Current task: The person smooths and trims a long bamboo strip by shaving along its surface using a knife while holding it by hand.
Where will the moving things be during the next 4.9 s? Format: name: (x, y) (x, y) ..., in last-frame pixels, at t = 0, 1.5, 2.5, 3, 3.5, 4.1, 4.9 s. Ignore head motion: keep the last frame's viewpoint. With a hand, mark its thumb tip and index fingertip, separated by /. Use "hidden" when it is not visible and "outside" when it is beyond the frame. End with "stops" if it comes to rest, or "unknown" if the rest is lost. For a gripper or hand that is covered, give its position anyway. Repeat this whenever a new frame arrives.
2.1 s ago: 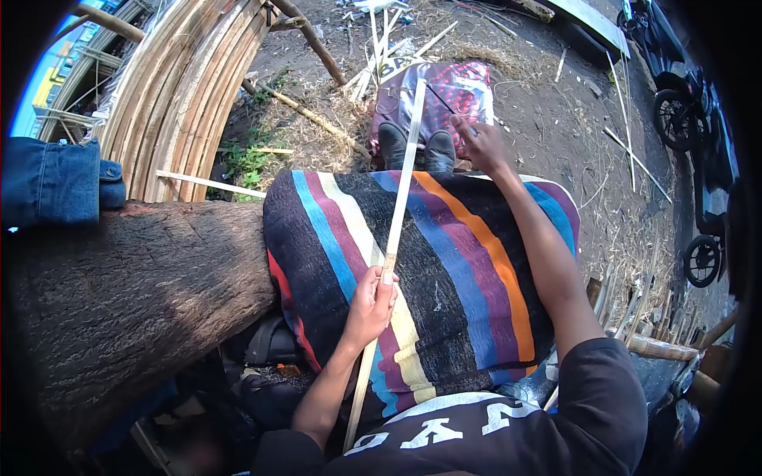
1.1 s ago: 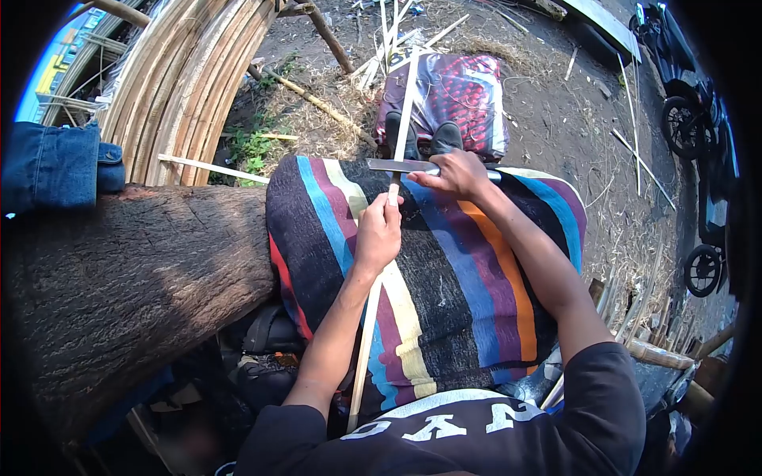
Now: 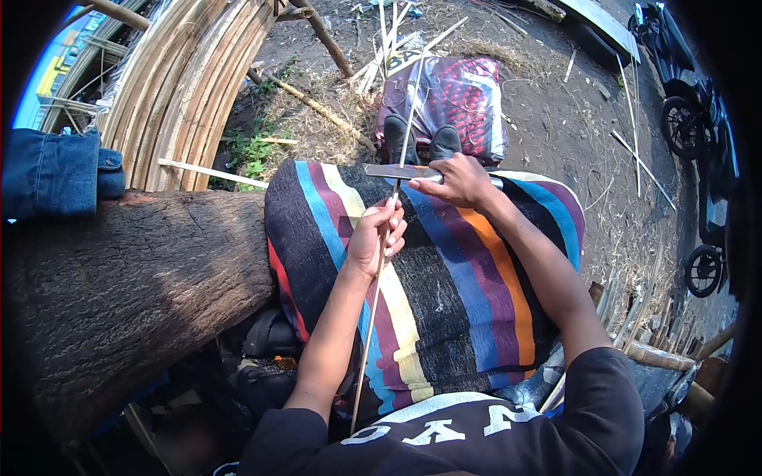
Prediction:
long bamboo strip: (383, 242) (388, 235) (392, 236) (397, 230) (404, 237) (377, 248) (381, 241)
broad-bladed knife: (429, 174) (423, 175) (428, 164) (442, 117) (444, 149) (405, 200) (431, 162)
left hand: (389, 199)/(401, 204) (398, 206)/(396, 209) (403, 216)/(400, 218) (406, 220)/(403, 220) (397, 195)/(414, 215) (378, 192)/(395, 211) (387, 193)/(401, 215)
right hand: (413, 186)/(441, 180) (412, 174)/(440, 172) (418, 169)/(442, 166) (432, 122)/(455, 143) (419, 173)/(427, 179) (396, 217)/(424, 195) (415, 175)/(445, 168)

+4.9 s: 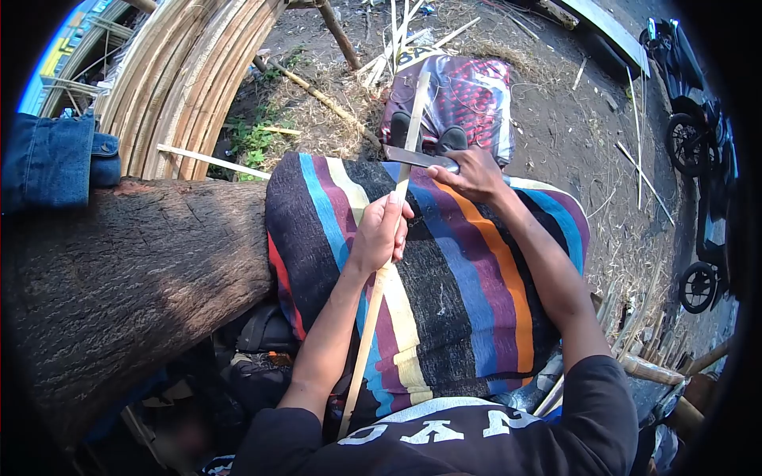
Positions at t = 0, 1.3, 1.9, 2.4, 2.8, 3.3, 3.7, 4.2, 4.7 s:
long bamboo strip: (388, 244) (396, 242) (410, 245) (413, 249) (403, 251) (396, 247) (390, 242) (398, 239) (389, 232)
broad-bladed knife: (443, 164) (470, 110) (497, 118) (491, 125) (491, 122) (464, 150) (454, 154) (467, 137) (445, 176)
left hand: (397, 194)/(410, 217) (402, 202)/(412, 222) (411, 207)/(422, 232) (412, 213)/(421, 240) (404, 208)/(413, 233) (396, 201)/(406, 226) (394, 201)/(401, 226) (396, 200)/(403, 224) (390, 188)/(398, 211)
right hand: (426, 176)/(456, 170) (460, 118)/(480, 139) (506, 91)/(499, 143) (494, 97)/(498, 151) (490, 97)/(495, 150) (461, 127)/(472, 175) (456, 129)/(468, 175) (461, 121)/(461, 163) (438, 149)/(453, 188)

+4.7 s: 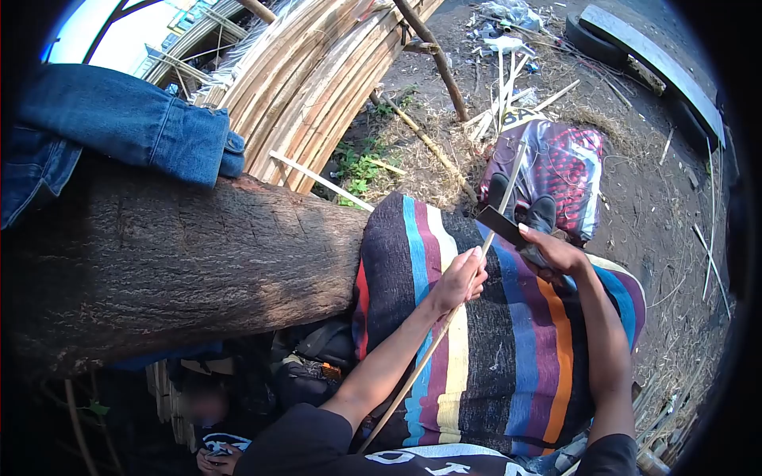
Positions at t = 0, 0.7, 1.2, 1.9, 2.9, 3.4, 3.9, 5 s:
long bamboo strip: (468, 286) (459, 284) (462, 281) (462, 287) (480, 303) (476, 297) (465, 303) (475, 304)
broad-bladed knife: (527, 245) (507, 258) (509, 245) (512, 240) (534, 226) (551, 212) (538, 218) (551, 205)
left hand: (478, 247)/(481, 268) (466, 244)/(475, 263) (472, 243)/(485, 253) (474, 248)/(477, 262) (488, 270)/(491, 291) (492, 258)/(496, 277) (486, 263)/(486, 279) (493, 262)/(495, 283)
right hand: (525, 219)/(532, 257) (494, 262)/(514, 259) (494, 262)/(522, 242) (501, 249)/(528, 235) (529, 216)/(553, 216) (541, 219)/(559, 223) (519, 228)/(544, 236) (550, 188)/(549, 227)

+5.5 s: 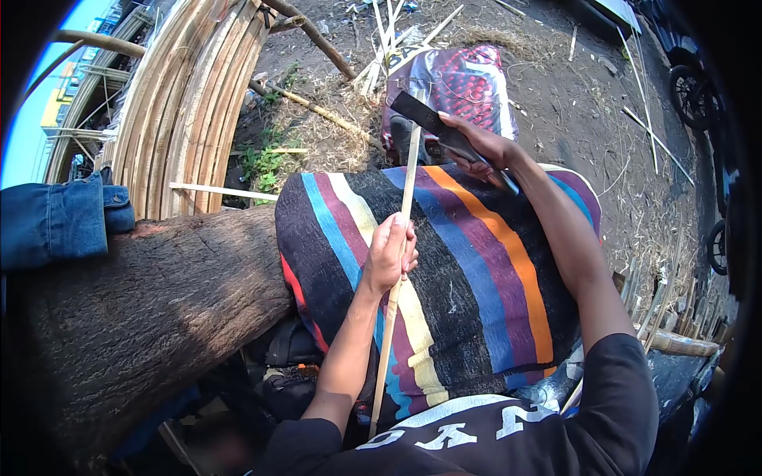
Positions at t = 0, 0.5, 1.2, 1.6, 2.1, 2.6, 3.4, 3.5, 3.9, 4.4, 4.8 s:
long bamboo strip: (399, 264) (390, 251) (381, 252) (374, 250) (385, 257) (396, 261) (405, 239) (403, 238) (394, 231) (412, 237) (411, 233)
broad-bladed knife: (452, 138) (436, 163) (422, 174) (415, 174) (423, 150) (439, 120) (471, 132) (469, 143) (463, 141) (473, 170) (470, 167)
left hand: (398, 212)/(411, 230) (388, 204)/(402, 222) (384, 202)/(394, 214) (374, 197)/(387, 211) (385, 203)/(397, 218) (397, 212)/(408, 230) (410, 205)/(419, 218) (409, 203)/(420, 216) (399, 196)/(414, 208) (417, 199)/(423, 219) (414, 200)/(426, 207)
right hand: (445, 110)/(469, 155) (423, 142)/(438, 177) (408, 194)/(440, 173) (406, 188)/(437, 166) (410, 168)/(447, 159) (425, 137)/(458, 136) (473, 136)/(476, 166) (469, 150)/(473, 173) (457, 152)/(465, 169) (465, 158)/(468, 203) (460, 138)/(460, 188)

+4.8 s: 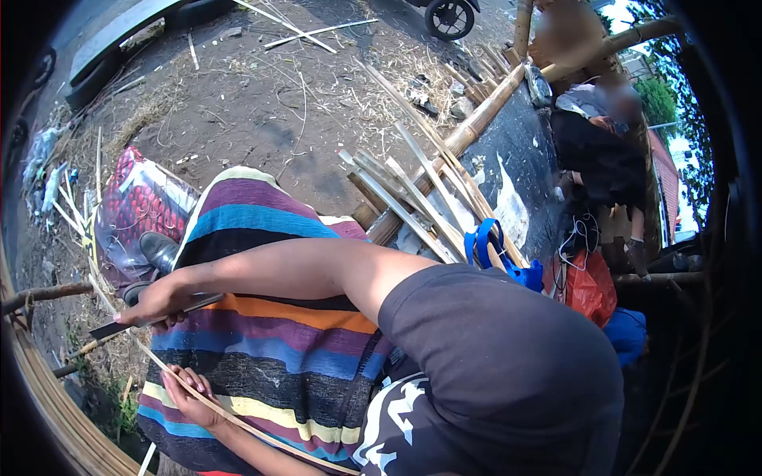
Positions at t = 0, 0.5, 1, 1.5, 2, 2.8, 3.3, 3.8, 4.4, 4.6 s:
long bamboo strip: (190, 390) (206, 405) (195, 413) (201, 409) (201, 412) (206, 409) (196, 409) (198, 409) (203, 410) (204, 411)
broad-bladed knife: (149, 318) (135, 336) (156, 357) (166, 355) (154, 344) (125, 271) (117, 284) (170, 369) (146, 341) (157, 348)
left hand: (164, 373)/(173, 367) (164, 382)/(168, 373) (166, 394)/(170, 387) (172, 390)/(171, 376) (172, 392)/(169, 375) (178, 392)/(178, 370) (165, 391)/(166, 371) (170, 400)/(172, 384) stops
right hand: (121, 319)/(165, 332) (134, 348)/(160, 334) (160, 380)/(163, 341) (164, 370)/(164, 332) (163, 365)/(163, 325) (122, 295)/(148, 268) (116, 301)/(139, 280) (174, 389)/(177, 351) (154, 367)/(163, 331) (155, 367)/(162, 330)

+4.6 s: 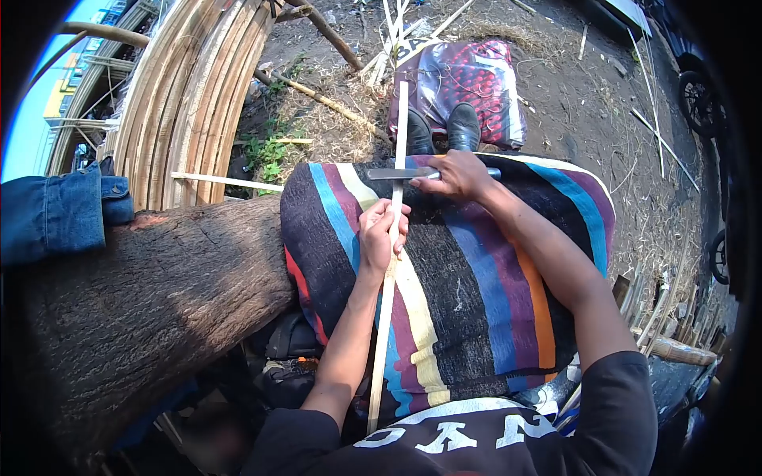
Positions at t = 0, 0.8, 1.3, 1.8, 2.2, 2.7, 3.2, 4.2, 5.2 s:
long bamboo strip: (392, 248) (388, 239) (391, 242) (386, 241) (392, 241) (395, 247) (397, 244) (398, 248) (405, 258)
broad-bladed knife: (429, 174) (427, 169) (425, 186) (423, 181) (422, 192) (443, 137) (434, 177) (435, 178) (465, 121)
left hand: (387, 206)/(404, 209) (382, 201)/(400, 203) (386, 199)/(402, 199) (383, 200)/(397, 199) (387, 200)/(400, 205) (395, 202)/(405, 210) (396, 205)/(407, 214) (399, 211)/(408, 224) (407, 226)/(414, 242)
right hand: (413, 179)/(445, 173) (415, 186)/(441, 172) (412, 196)/(441, 186) (410, 200)/(436, 181) (414, 193)/(442, 176) (427, 150)/(458, 152) (427, 176)/(453, 165) (431, 178)/(456, 158) (448, 128)/(479, 127)

